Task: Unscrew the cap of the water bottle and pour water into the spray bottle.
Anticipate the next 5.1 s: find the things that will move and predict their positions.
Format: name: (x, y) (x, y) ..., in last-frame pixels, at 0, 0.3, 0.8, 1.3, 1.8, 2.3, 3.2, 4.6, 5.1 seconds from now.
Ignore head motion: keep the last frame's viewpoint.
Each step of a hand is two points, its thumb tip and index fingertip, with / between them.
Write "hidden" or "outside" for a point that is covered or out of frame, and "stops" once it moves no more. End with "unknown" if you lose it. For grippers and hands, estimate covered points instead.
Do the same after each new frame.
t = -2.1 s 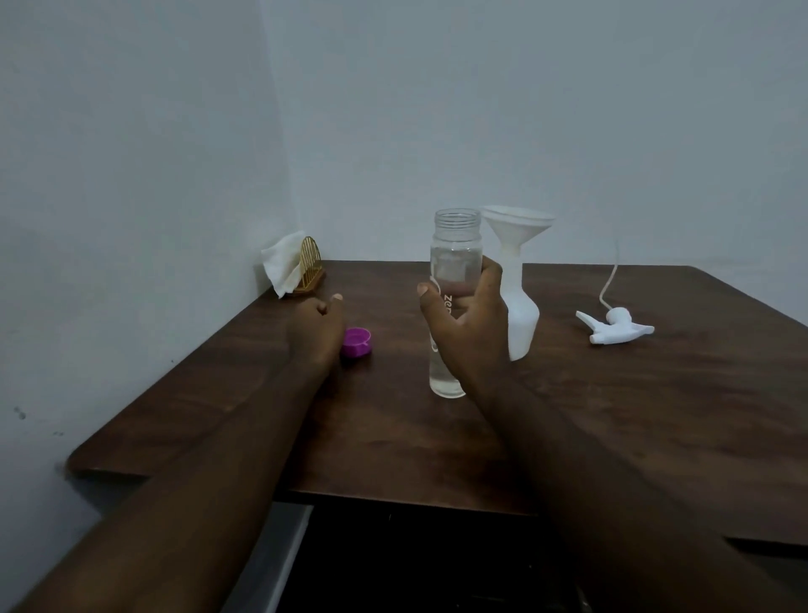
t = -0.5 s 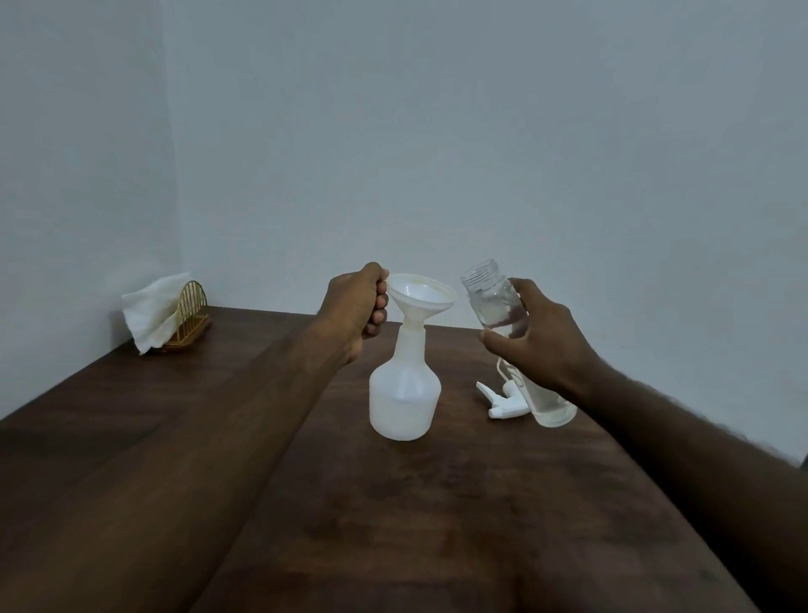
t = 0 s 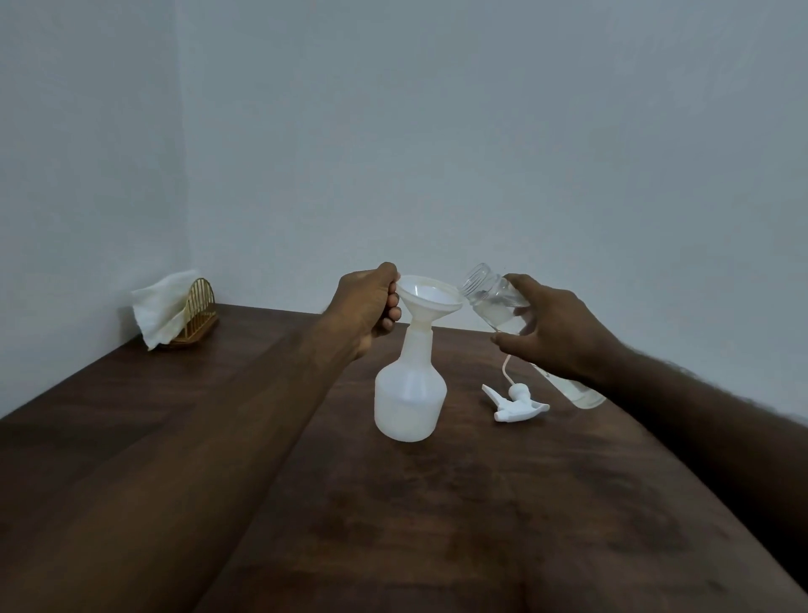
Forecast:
clear plastic water bottle: (532, 337) (534, 334) (543, 323) (544, 320) (544, 319) (547, 317) (548, 313) stops
right hand: (494, 334)/(495, 284) (497, 330)/(499, 284) (504, 323)/(501, 268) (503, 321)/(501, 263) (504, 320)/(499, 264) stops

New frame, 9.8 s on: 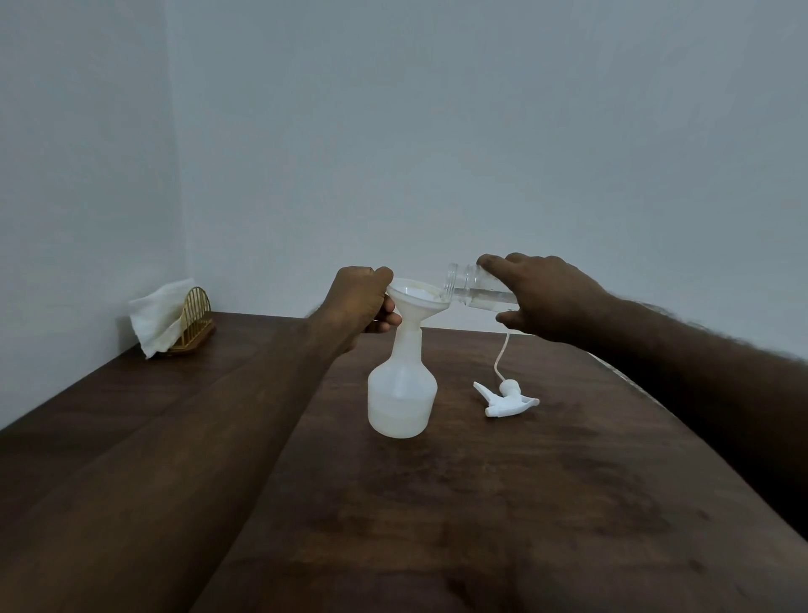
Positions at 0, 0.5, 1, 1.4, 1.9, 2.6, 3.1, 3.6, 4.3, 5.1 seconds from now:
clear plastic water bottle: (534, 294) (534, 292) (535, 290) (536, 288) (535, 284) (532, 269) (527, 256) (505, 224) (508, 223) (496, 219)
right hand: (499, 308)/(481, 256) (499, 305)/(477, 253) (499, 305)/(478, 254) (499, 302)/(476, 251) (496, 303)/(474, 251) (495, 293)/(468, 247) (512, 281)/(464, 248) (498, 249)/(454, 234) (496, 249)/(464, 223) (490, 236)/(457, 226)

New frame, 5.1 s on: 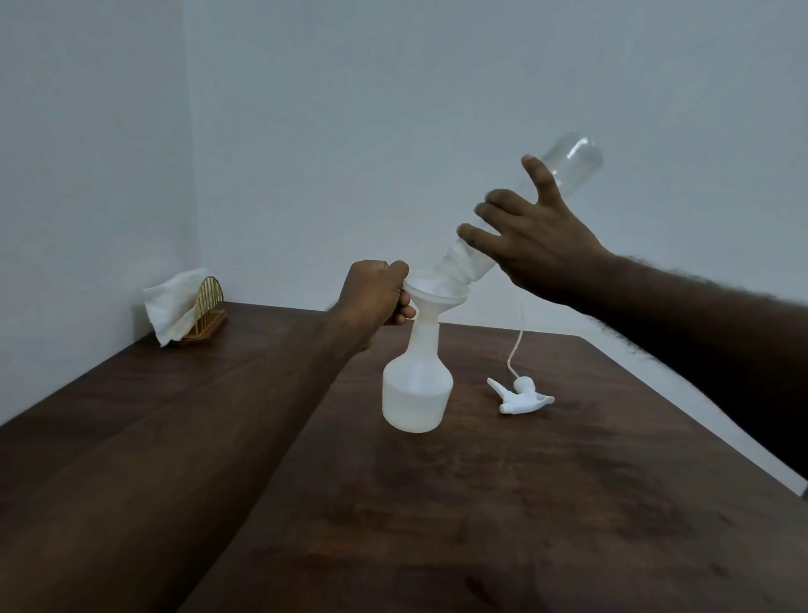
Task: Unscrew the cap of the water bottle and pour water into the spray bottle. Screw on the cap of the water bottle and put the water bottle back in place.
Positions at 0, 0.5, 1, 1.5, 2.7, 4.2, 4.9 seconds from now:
clear plastic water bottle: (520, 212) (523, 215) (513, 275) (355, 344) (334, 370) (336, 375) (314, 396)
purple bottle cap: hidden hidden hidden (249, 411) (336, 255) (343, 283) (374, 304)
left hand: (399, 273)/(403, 284) (399, 274)/(403, 285) (381, 253)/(386, 298) (298, 359)/(268, 369) (362, 253)/(340, 240) (369, 307)/(334, 252) (357, 399)/(364, 384)
right hand: (513, 230)/(479, 219) (515, 238)/(482, 226) (481, 280)/(506, 244) (314, 340)/(369, 308) (297, 352)/(346, 318) (362, 287)/(393, 242) (380, 329)/(341, 311)

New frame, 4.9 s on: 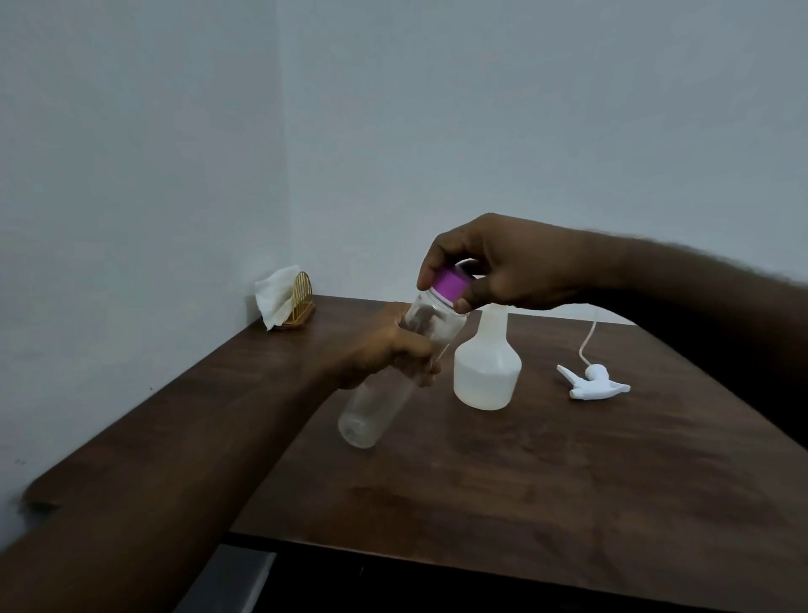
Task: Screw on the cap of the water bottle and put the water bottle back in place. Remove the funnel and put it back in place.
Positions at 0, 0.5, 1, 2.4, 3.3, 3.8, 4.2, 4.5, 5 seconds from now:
clear plastic water bottle: (400, 363) (394, 335) (386, 342) (349, 312) (360, 270) (372, 260) stops
purple bottle cap: (452, 283) (432, 262) (411, 265) (346, 244) (363, 227) (373, 222) stops
left hand: (436, 365)/(441, 355) (429, 329)/(424, 305) (419, 337)/(414, 317) (374, 280)/(349, 279) (351, 317)/(337, 298) (354, 312)/(345, 299) (350, 315)/(344, 300) (364, 333)/(365, 313) (448, 335)/(432, 310)
right hand: (455, 306)/(424, 290) (446, 210)/(481, 262) (409, 257)/(404, 225) (351, 363)/(371, 322) (355, 301)/(369, 287) (367, 295)/(383, 286) (367, 309)/(386, 295) (363, 333)/(372, 317) (434, 331)/(431, 327)

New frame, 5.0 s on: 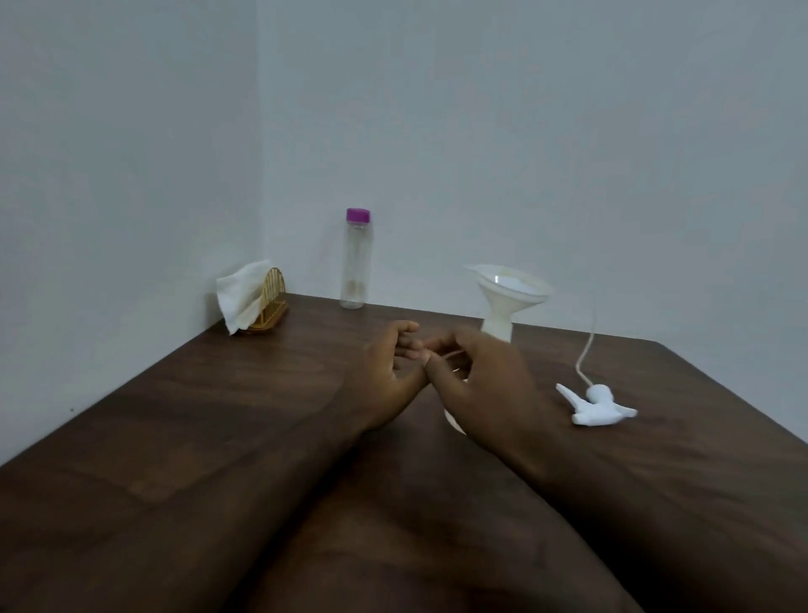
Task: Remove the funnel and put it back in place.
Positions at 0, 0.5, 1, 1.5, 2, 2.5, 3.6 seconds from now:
left hand: (441, 355)/(421, 322) (515, 355)/(492, 333) (512, 357)/(485, 335) (501, 358)/(476, 331) stops
right hand: (426, 352)/(422, 347) (506, 293)/(504, 281) (509, 271)/(529, 263) (543, 293)/(525, 300) (537, 277)/(537, 302) (542, 272)/(527, 297) (543, 269)/(548, 296)

